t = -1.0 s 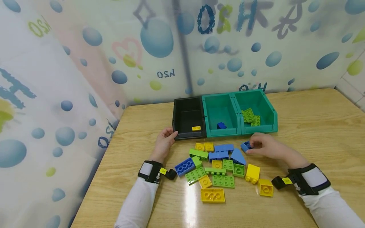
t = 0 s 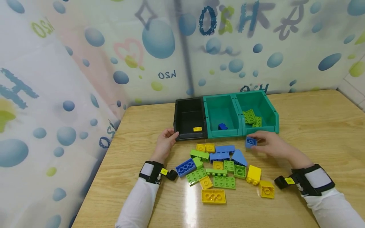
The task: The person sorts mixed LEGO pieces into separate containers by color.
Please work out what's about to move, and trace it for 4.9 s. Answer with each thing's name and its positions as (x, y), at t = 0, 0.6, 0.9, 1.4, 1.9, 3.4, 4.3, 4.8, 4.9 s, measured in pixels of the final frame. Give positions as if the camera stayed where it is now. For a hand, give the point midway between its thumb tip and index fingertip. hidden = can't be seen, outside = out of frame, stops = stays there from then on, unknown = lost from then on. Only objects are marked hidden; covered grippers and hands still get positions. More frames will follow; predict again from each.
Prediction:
small blue square brick: (252, 142) (231, 119) (228, 121) (228, 126) stops
right hand: (246, 142) (228, 120) (226, 120) (226, 124) (225, 124) (238, 147) (245, 169) (243, 176) (243, 176)

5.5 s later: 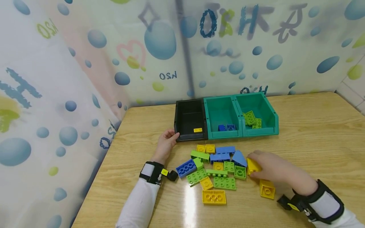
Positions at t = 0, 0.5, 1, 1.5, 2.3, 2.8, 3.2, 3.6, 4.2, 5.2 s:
tall yellow brick: (253, 167) (251, 158) (238, 142) (211, 128) (193, 128) (190, 129) (188, 129) stops
right hand: (244, 168) (245, 159) (232, 143) (205, 129) (188, 128) (186, 129) (184, 132) (189, 130) (204, 133) (234, 164)

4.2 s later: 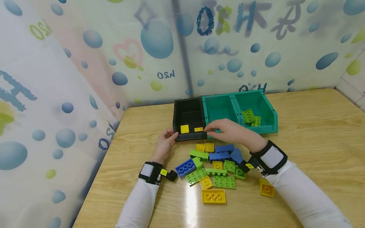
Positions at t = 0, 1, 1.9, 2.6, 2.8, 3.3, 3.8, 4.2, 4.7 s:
yellow square brick: (266, 188) (266, 188) (266, 188) (257, 176) (254, 166) (257, 149) (255, 146) (241, 132) (202, 118)
right hand: (203, 133) (233, 163) (258, 180) (250, 173) (248, 161) (254, 146) (252, 143) (238, 128) (199, 115)

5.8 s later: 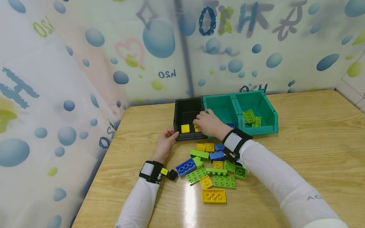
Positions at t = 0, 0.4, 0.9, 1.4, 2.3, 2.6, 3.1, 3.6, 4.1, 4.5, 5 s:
blue sloped brick: (237, 156) (237, 156) (237, 156) (237, 156) (237, 156) (237, 156) (237, 155) (241, 152) (244, 151) (246, 148) (246, 146)
right hand: (193, 126) (191, 130) (200, 126) (223, 133) (240, 143) (242, 146) (235, 151) (238, 150) (239, 148) (243, 143) (244, 139)

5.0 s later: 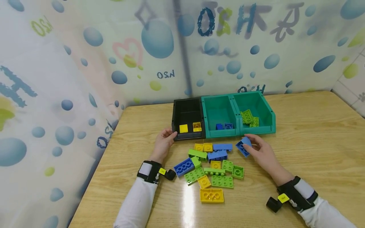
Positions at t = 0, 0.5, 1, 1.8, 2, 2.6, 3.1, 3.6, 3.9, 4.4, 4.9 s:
blue sloped brick: (244, 146) (244, 141) (239, 137) (224, 115) (223, 115) hidden hidden hidden hidden (221, 118) (221, 118)
right hand: (241, 139) (242, 134) (237, 130) (221, 114) (219, 114) (216, 116) (215, 118) (215, 121) (215, 120) (215, 120) (220, 130)

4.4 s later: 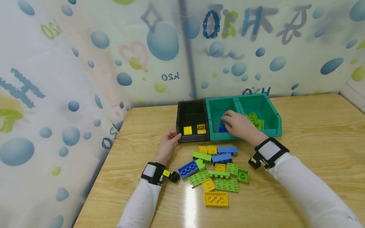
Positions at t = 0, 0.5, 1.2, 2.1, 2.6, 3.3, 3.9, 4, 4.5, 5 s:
long light blue brick: (227, 149) (227, 149) (227, 149) (227, 150) (228, 148) (229, 146) (232, 134) (233, 130) (227, 126) (220, 121)
right hand: (220, 122) (225, 132) (234, 139) (230, 151) (231, 150) (233, 147) (236, 136) (236, 133) (229, 129) (220, 126)

